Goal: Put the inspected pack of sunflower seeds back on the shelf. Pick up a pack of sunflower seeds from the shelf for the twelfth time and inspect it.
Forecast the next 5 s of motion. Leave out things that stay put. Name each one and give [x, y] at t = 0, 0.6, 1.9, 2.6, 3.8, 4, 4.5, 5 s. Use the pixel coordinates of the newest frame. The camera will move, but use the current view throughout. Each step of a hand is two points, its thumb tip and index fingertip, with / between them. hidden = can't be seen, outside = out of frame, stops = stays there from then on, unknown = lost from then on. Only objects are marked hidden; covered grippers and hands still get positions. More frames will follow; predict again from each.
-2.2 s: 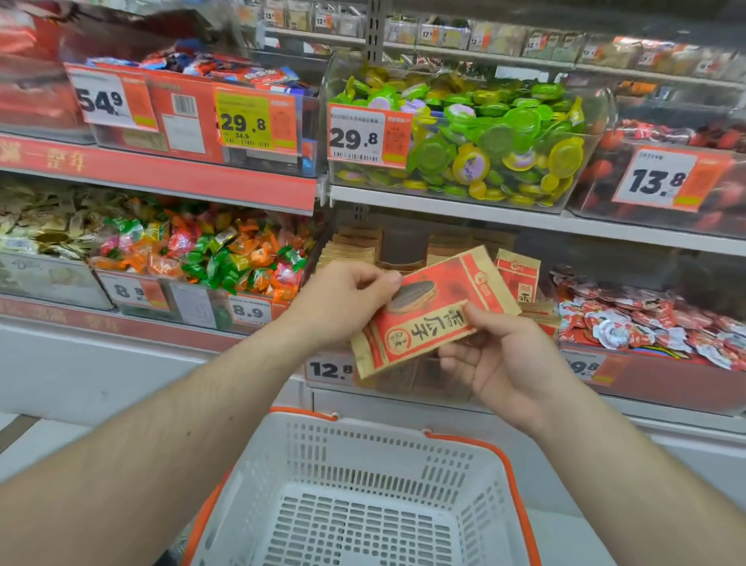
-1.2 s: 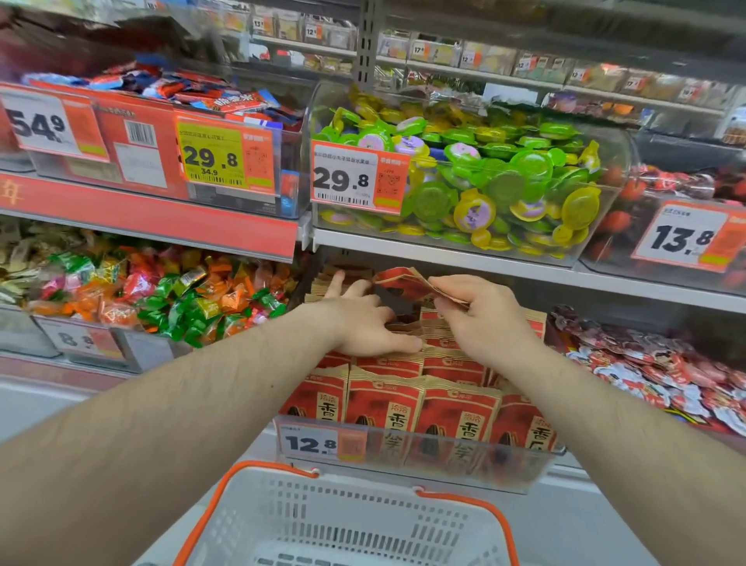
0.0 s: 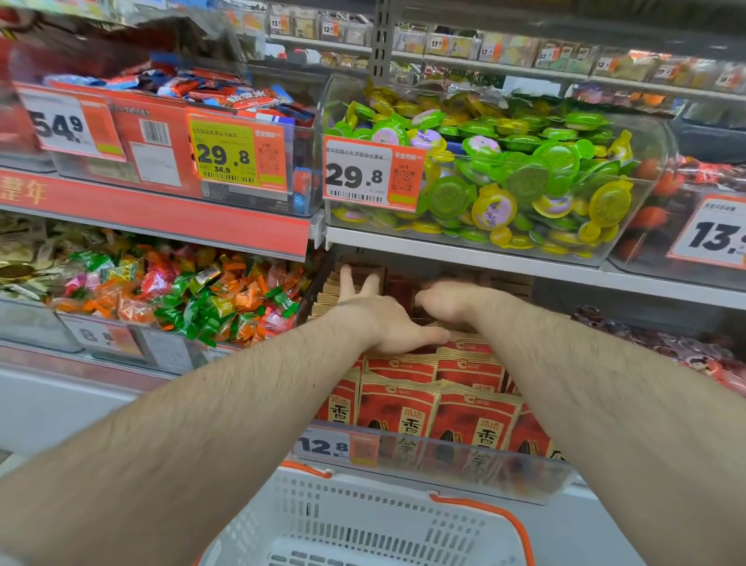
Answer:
red and tan sunflower seed pack: [403, 294] hidden [407, 309] stops
red and tan sunflower seed pack: hidden [418, 317] [376, 497] [375, 522] [365, 520] [377, 497] [372, 479] [365, 470]
left hand: [445, 334]/[386, 334] [421, 317]/[402, 310] [353, 439]/[359, 455] [353, 514]/[355, 511] [336, 455]/[333, 458] [362, 499]/[363, 473] [359, 533]/[364, 469] [353, 532]/[360, 471]
right hand: [418, 298]/[419, 310] [405, 299]/[402, 305] [382, 453]/[374, 441] [402, 495]/[383, 482] [384, 501]/[373, 514] [395, 487]/[382, 503] [394, 550]/[376, 503] outside/[368, 495]

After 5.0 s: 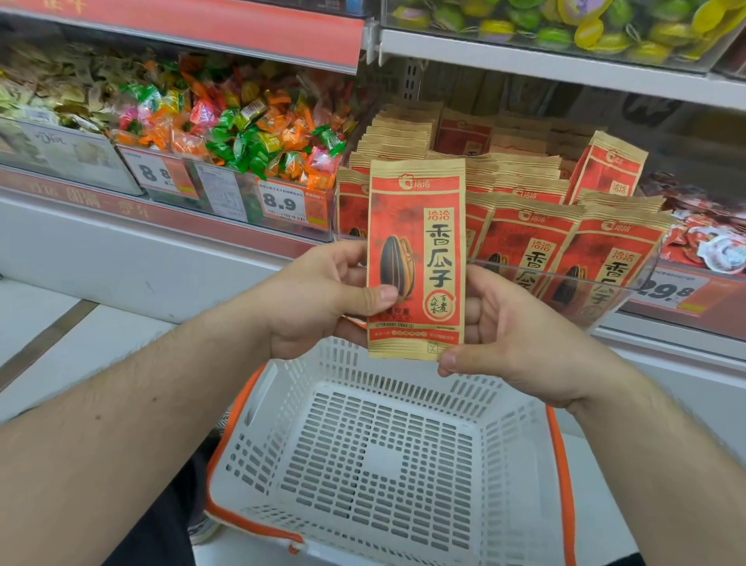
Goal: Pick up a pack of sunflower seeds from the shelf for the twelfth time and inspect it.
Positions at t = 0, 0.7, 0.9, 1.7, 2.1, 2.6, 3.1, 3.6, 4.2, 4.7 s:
red and tan sunflower seed pack: [416, 260] [413, 329] [413, 330] [405, 332] [404, 322] [400, 328] [404, 321] [417, 324] [422, 323] [412, 284]
left hand: [405, 302]/[410, 267] [435, 357]/[436, 306] [443, 316]/[439, 290] [406, 285]/[423, 308] [400, 274]/[404, 293] [397, 279]/[401, 296] [411, 279]/[429, 295] [399, 286]/[423, 292] [401, 305]/[417, 283] [395, 272]/[408, 257]
right hand: [438, 363]/[417, 285] [433, 289]/[429, 311] [436, 292]/[434, 321] [420, 302]/[425, 338] [414, 373]/[428, 404] [404, 388]/[422, 402] [399, 339]/[400, 324] [447, 279]/[440, 277] [443, 281]/[437, 283] [425, 325]/[416, 322]

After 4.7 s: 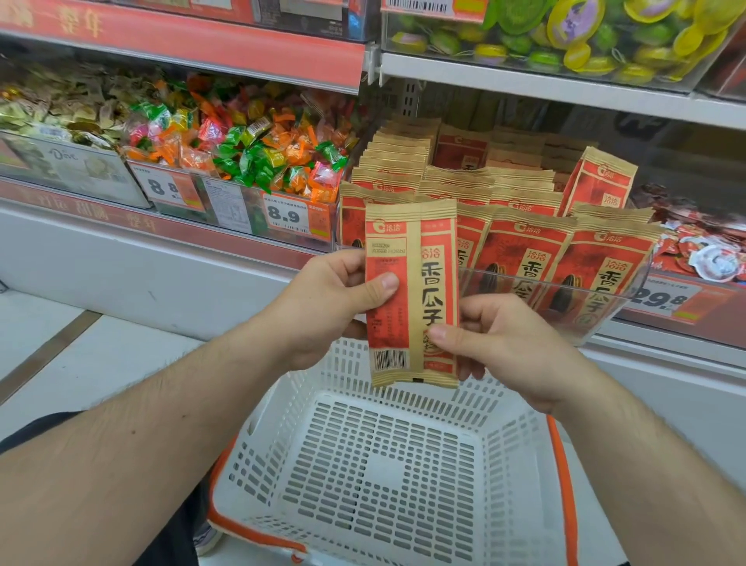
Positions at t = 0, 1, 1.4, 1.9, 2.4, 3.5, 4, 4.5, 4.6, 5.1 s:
red and tan sunflower seed pack: [413, 293] [407, 325] [392, 334] [406, 361] [412, 363] [400, 332] [398, 340] [394, 331] [404, 335] [410, 339]
left hand: [397, 282]/[409, 267] [415, 335]/[419, 318] [416, 329]/[411, 319] [423, 334]/[430, 341] [426, 335]/[437, 354] [398, 294]/[402, 311] [425, 310]/[414, 315] [385, 316]/[409, 310] [386, 312]/[413, 302] [397, 278]/[420, 297]
right hand: [426, 333]/[417, 330] [405, 351]/[414, 330] [403, 326]/[406, 349] [429, 307]/[422, 337] [429, 303]/[421, 334] [409, 385]/[431, 408] [389, 333]/[420, 372] [385, 332]/[387, 306] [415, 313]/[424, 291] [427, 323]/[425, 317]

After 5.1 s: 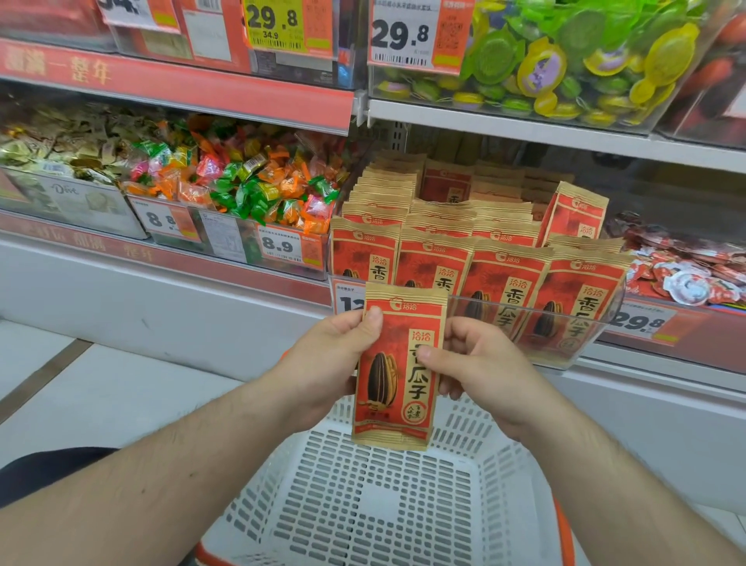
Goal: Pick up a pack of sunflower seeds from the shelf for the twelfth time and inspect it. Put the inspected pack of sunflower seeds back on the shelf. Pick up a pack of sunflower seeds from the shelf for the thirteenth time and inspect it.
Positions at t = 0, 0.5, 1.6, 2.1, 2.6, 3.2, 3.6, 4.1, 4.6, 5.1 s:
red and tan sunflower seed pack: [399, 366] [442, 317] [497, 131] [464, 176] [446, 192] [440, 186] stops
red and tan sunflower seed pack: hidden hidden hidden hidden hidden hidden hidden hidden [473, 167] [454, 129]
left hand: [385, 307]/[409, 325] [388, 308]/[400, 311] [480, 224]/[456, 184] [472, 235]/[447, 206] [468, 242]/[441, 213] [467, 242]/[441, 210] [466, 241]/[445, 207] [472, 235]/[436, 208] [453, 164]/[466, 146] [440, 21]/[450, 1]
right hand: [415, 350]/[414, 344] [466, 310]/[463, 308] [519, 144]/[513, 149] [487, 169]/[471, 163] [468, 177]/[475, 178] [454, 184]/[456, 194] [443, 204]/[456, 212] [453, 185]/[467, 203] [492, 151]/[479, 154] [501, 51]/[491, 103]

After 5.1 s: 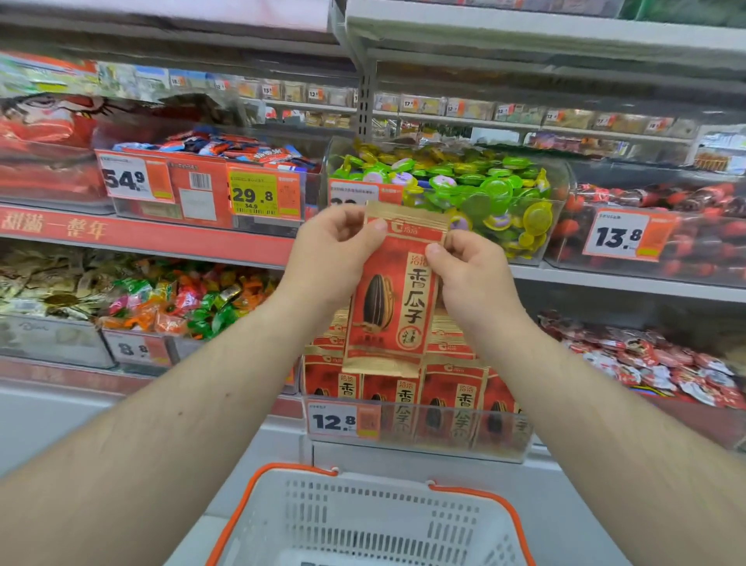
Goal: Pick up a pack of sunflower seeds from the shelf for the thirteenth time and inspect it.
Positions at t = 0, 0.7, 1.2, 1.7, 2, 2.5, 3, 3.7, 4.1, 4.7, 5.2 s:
red and tan sunflower seed pack: [396, 288] [382, 457] [384, 461] [382, 474] [379, 458] [376, 426] [377, 408] [375, 401] [355, 431] [376, 474] [375, 513]
left hand: [379, 223]/[384, 216] [366, 424]/[358, 425] [374, 446]/[378, 442] [368, 421]/[378, 427] [355, 410]/[368, 409] [361, 423]/[371, 417] [365, 439]/[377, 429] [363, 440]/[369, 420] [389, 455]/[364, 417] [400, 500]/[393, 454] [378, 466]/[396, 452]
right hand: [421, 242]/[421, 267] [400, 408]/[410, 437] [408, 423]/[402, 436] [406, 422]/[402, 444] [396, 439]/[390, 454] [400, 454]/[389, 449] [402, 483]/[386, 437] [397, 486]/[387, 429] [365, 514]/[358, 457] [388, 444]/[394, 462] [385, 450]/[389, 480]

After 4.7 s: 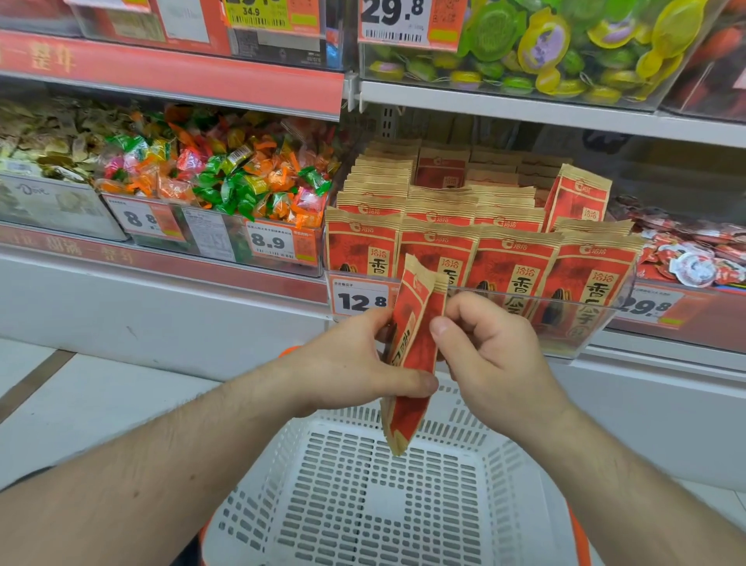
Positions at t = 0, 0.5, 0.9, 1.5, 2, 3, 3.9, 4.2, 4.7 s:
red and tan sunflower seed pack: [413, 352] [411, 390] [415, 392] [394, 328] [402, 316] [404, 309] [415, 319] [419, 320] [413, 350]
left hand: [440, 381]/[431, 335] [418, 341]/[438, 330] [425, 339]/[445, 334] [389, 294]/[384, 282] [437, 414]/[424, 323] [439, 364]/[428, 316] [416, 368]/[435, 337] [396, 320]/[412, 309] [392, 319]/[411, 297]
right hand: [430, 319]/[437, 340] [426, 325]/[430, 357] [428, 320]/[432, 352] [410, 401]/[429, 415] [410, 381]/[436, 405] [426, 379]/[458, 400] [432, 323]/[428, 328] [430, 321]/[428, 321] [443, 308]/[442, 341]

